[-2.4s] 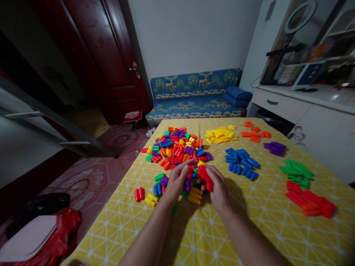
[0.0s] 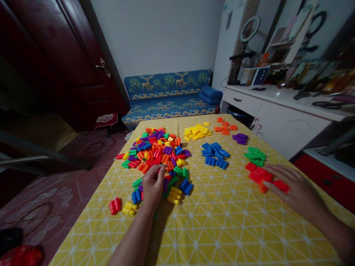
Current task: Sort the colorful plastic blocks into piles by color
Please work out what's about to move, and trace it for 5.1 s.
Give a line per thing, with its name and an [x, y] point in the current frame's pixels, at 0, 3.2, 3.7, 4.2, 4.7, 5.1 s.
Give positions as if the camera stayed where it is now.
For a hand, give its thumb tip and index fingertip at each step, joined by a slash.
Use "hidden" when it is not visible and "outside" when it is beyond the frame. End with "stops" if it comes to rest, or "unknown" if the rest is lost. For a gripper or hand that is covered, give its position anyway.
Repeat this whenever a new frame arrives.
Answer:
handful of red blocks: hidden [256, 173] [252, 172] [265, 172] stops
pile of green blocks: [256, 156] hidden [250, 148] stops
left hand: [165, 168]/[167, 168] [166, 167]/[169, 169] [165, 167]/[169, 169] [161, 166]/[167, 167] [136, 195]/[138, 186] [138, 192]/[144, 182]

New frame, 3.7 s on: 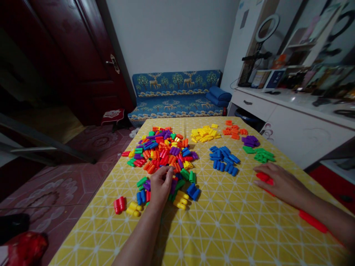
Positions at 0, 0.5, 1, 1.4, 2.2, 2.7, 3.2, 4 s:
handful of red blocks: [265, 181] [279, 182] stops
handful of blue blocks: [194, 191] [194, 191] [194, 192] [192, 194] [195, 198] [219, 175] [220, 170] [220, 170]
handful of purple blocks: hidden hidden [175, 188] [175, 188] [175, 188] [175, 188] [171, 186] [200, 185]
left hand: [173, 169]/[175, 171] [168, 168]/[174, 169] [141, 196]/[143, 186] [143, 193]/[149, 183] [185, 198]/[184, 182] [157, 194]/[163, 178] [157, 183]/[162, 175] [179, 166]/[186, 162]
right hand: [255, 179]/[255, 169] [226, 177]/[221, 171] [193, 194]/[188, 184] [192, 195]/[187, 183] [195, 194]/[192, 190] [216, 183]/[216, 188] [177, 199]/[170, 185] [198, 178]/[198, 169]

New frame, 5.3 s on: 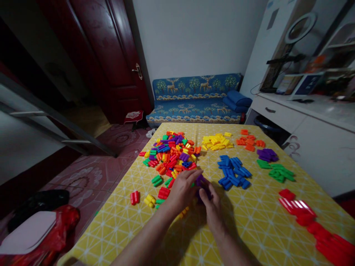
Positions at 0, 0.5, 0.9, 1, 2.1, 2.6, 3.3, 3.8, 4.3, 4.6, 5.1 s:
pile of green blocks: [278, 171] [278, 171] [278, 171] [278, 171] [278, 171] [278, 171] [278, 171] [276, 175] [268, 176] [278, 179] [278, 179]
handful of purple blocks: [202, 188] [207, 193] [203, 189] [202, 190] [292, 155] [284, 155] [275, 156] [278, 160] stops
left hand: [198, 186]/[204, 173] [187, 179]/[195, 175] [197, 184]/[200, 179] [198, 186]/[202, 181] [198, 192]/[201, 187] [197, 192]/[201, 188] [198, 191]/[201, 188] [198, 191]/[201, 187] [197, 191]/[201, 186] [197, 192]/[201, 191] [164, 169]/[164, 158]
right hand: [201, 188]/[201, 179] [203, 186]/[202, 180] [204, 187]/[204, 175] [205, 186]/[202, 176] [286, 152]/[290, 151] unknown

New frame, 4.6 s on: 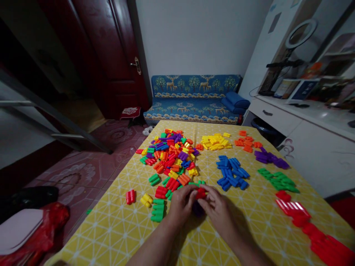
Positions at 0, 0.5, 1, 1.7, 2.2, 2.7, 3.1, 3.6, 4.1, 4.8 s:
handful of red blocks: [200, 194] [198, 194] [197, 195] [199, 192] [200, 195] [213, 197] [206, 195] [217, 195] [221, 202] [288, 232]
left hand: [196, 192]/[200, 191] [162, 168]/[163, 156] [172, 165]/[179, 160] [203, 195]/[198, 178] [189, 177]/[195, 177] [191, 185]/[195, 178] [173, 187]/[180, 181] [174, 179]/[176, 181] [204, 204]/[208, 190] [200, 202]/[206, 200]

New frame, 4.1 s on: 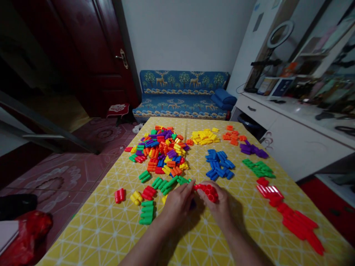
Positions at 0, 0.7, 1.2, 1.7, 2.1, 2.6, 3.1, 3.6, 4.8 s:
handful of red blocks: [207, 191] [265, 212] [262, 208] stops
handful of green blocks: [172, 183] [172, 183] [172, 183] [172, 183] [172, 183] [170, 182] [174, 180] [177, 178] [273, 156]
left hand: [193, 195]/[197, 182] [190, 194]/[196, 191] [187, 193]/[195, 193] [186, 193]/[193, 192] [156, 217]/[156, 192] [159, 190]/[164, 176] [167, 189]/[173, 178] [172, 183]/[176, 172] [153, 171]/[158, 163]
right hand: [202, 188]/[202, 186] [271, 219]/[268, 199] unknown

